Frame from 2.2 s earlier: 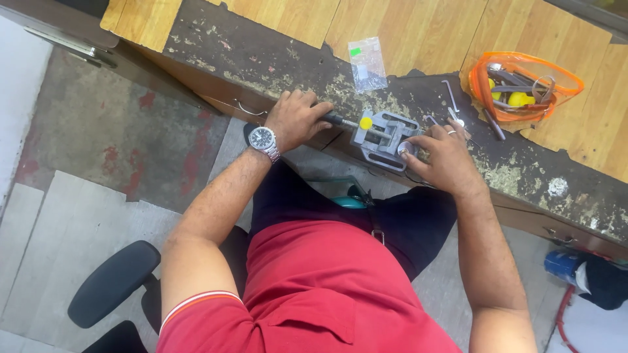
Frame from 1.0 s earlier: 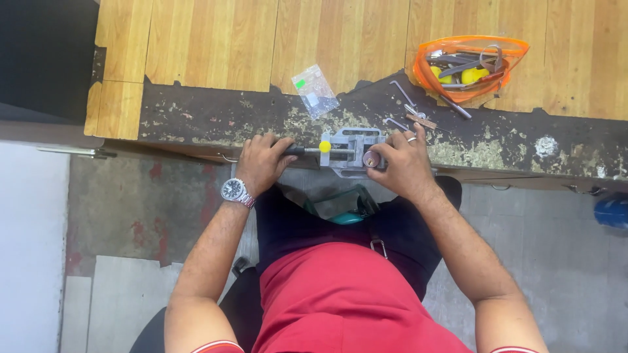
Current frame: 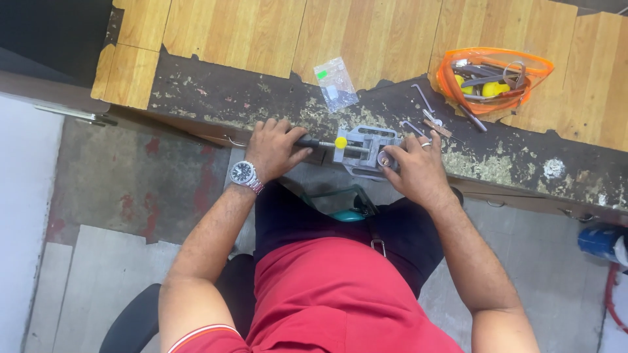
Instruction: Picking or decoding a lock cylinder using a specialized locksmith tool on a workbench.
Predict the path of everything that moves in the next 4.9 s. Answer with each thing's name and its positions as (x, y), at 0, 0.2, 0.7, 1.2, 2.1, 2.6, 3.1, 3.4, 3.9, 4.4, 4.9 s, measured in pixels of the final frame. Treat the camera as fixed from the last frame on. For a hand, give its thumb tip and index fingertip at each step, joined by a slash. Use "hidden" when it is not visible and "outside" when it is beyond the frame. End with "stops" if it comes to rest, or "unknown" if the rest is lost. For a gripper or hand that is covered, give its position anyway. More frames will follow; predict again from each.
left hand: (309, 151)/(305, 133) (320, 158)/(320, 120) (313, 143)/(309, 130) (311, 148)/(307, 132) (307, 148)/(300, 132) stops

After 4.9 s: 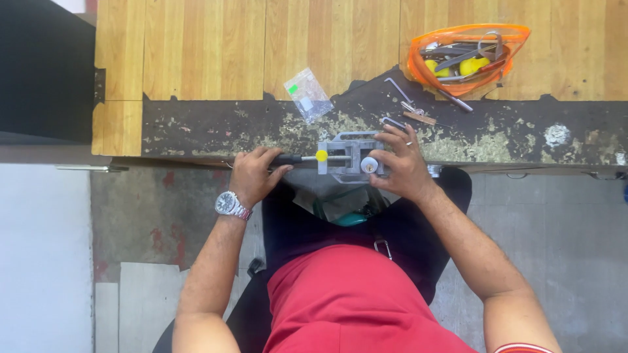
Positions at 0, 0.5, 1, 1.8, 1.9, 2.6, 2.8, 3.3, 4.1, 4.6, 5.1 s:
left hand: (290, 168)/(282, 152) (291, 172)/(283, 155) (291, 170)/(284, 157) (289, 168)/(286, 153) (288, 170)/(280, 155) (350, 177)/(352, 136) (354, 181)/(346, 146) (349, 180)/(350, 138) (349, 181)/(351, 140) stops

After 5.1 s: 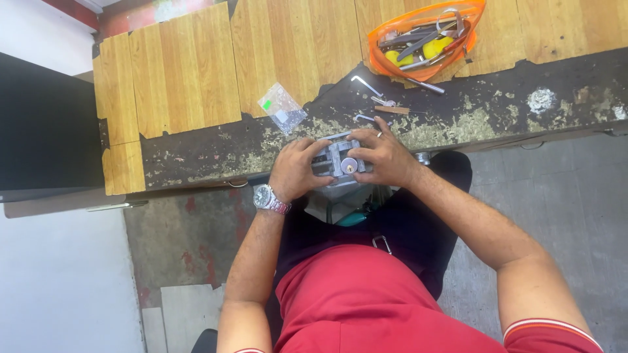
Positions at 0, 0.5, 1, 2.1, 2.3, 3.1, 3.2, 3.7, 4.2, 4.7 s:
left hand: (330, 180)/(329, 142) (325, 182)/(322, 137) (265, 175)/(264, 154) (283, 177)/(273, 172) (287, 175)/(273, 173) (285, 171)/(273, 166) (285, 173)/(273, 166) (284, 173)/(276, 160) stops

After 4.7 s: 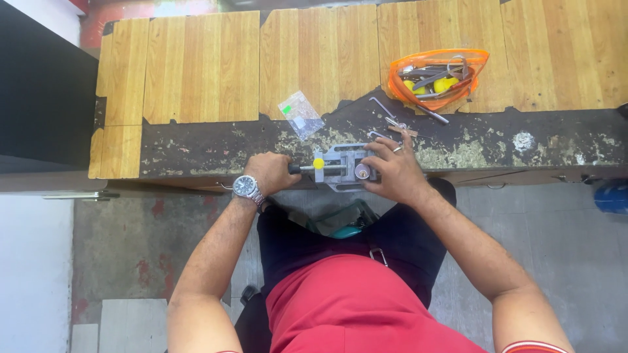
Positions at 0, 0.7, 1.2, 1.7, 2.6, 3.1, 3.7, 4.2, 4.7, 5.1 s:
gray metal vise with black handle: (344, 167) (344, 169) (343, 172) (344, 176) (347, 174) (345, 165) (344, 173) (361, 211) (362, 219) (362, 219)
round metal lock cylinder: (362, 172) (362, 172) (363, 165) (363, 167) (366, 170) (365, 171) (362, 177) (376, 211) (377, 219) (376, 217)
left hand: (299, 176)/(289, 165) (300, 176)/(288, 168) (296, 174)/(282, 171) (290, 183)/(278, 184) (294, 181)/(283, 180) (296, 175)/(285, 169) (294, 180)/(285, 177) (304, 228)/(302, 227) (304, 240)/(295, 237) (308, 230)/(300, 235)
right hand: (366, 183)/(364, 163) (365, 190)/(360, 155) (364, 199)/(360, 148) (363, 195)/(360, 152) (367, 202)/(368, 146) (366, 185)/(362, 157) (363, 191)/(365, 147) (379, 223)/(382, 190) (391, 232)/(385, 188) (387, 226)/(384, 190)

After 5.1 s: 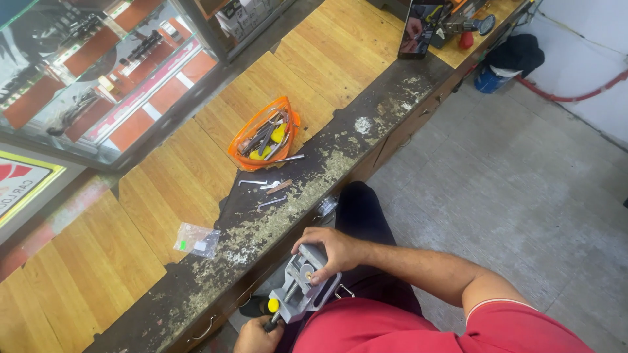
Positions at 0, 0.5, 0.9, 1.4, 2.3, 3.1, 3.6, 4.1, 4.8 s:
gray metal vise with black handle: (300, 286) (292, 276) (272, 271) (259, 259) (256, 257) (261, 255) stops
round metal lock cylinder: (308, 276) (306, 260) (291, 263) (276, 251) stops
left hand: (281, 323)/(279, 332) (266, 310)/(262, 310) (240, 306)/(232, 302) (236, 291)/(219, 286) (164, 309)/(173, 306) (254, 285)/(231, 255) (235, 243)/(219, 228) (243, 229)/(255, 216) (244, 225)/(257, 216)
right hand: (312, 283)/(294, 253) (308, 269)/(294, 240) (302, 281)/(279, 238) (288, 263)/(267, 229) (285, 232)/(271, 204) (282, 217)/(278, 208) (285, 212)/(280, 206) (286, 210)/(280, 204) (298, 178)/(301, 181)

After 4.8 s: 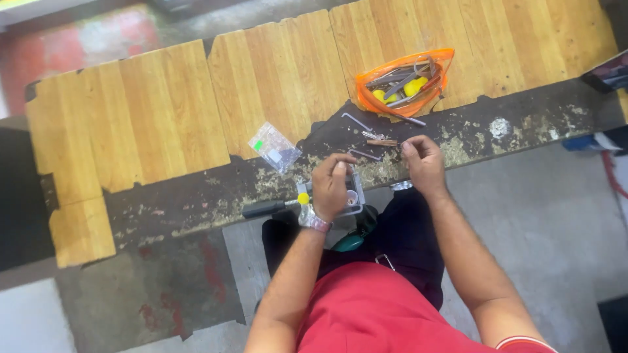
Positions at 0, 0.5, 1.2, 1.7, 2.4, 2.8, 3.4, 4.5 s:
gray metal vise with black handle: (346, 191) (346, 191) (346, 191) (346, 191) (346, 191) (346, 191) (346, 191) (334, 195)
lock pick with brown handle: (383, 143) (381, 144) (396, 134) (395, 138) stops
L-shaped metal tension wrench: (365, 155) (365, 155) (365, 155) (365, 155) (360, 156) (361, 157) (371, 163) (396, 177)
left hand: (341, 162)/(356, 160) (328, 160)/(344, 156) (321, 160)/(340, 158) (321, 160)/(339, 159) (323, 165)/(340, 163) (322, 165)/(339, 162) (328, 164)/(342, 160) (337, 210)/(331, 175)
right hand: (406, 143)/(404, 147) (390, 147)/(390, 138) (407, 148)/(407, 142) (404, 147)/(408, 143) (377, 162)/(376, 158) (372, 166)/(376, 162) (378, 172)/(381, 167) (404, 193)/(399, 184)

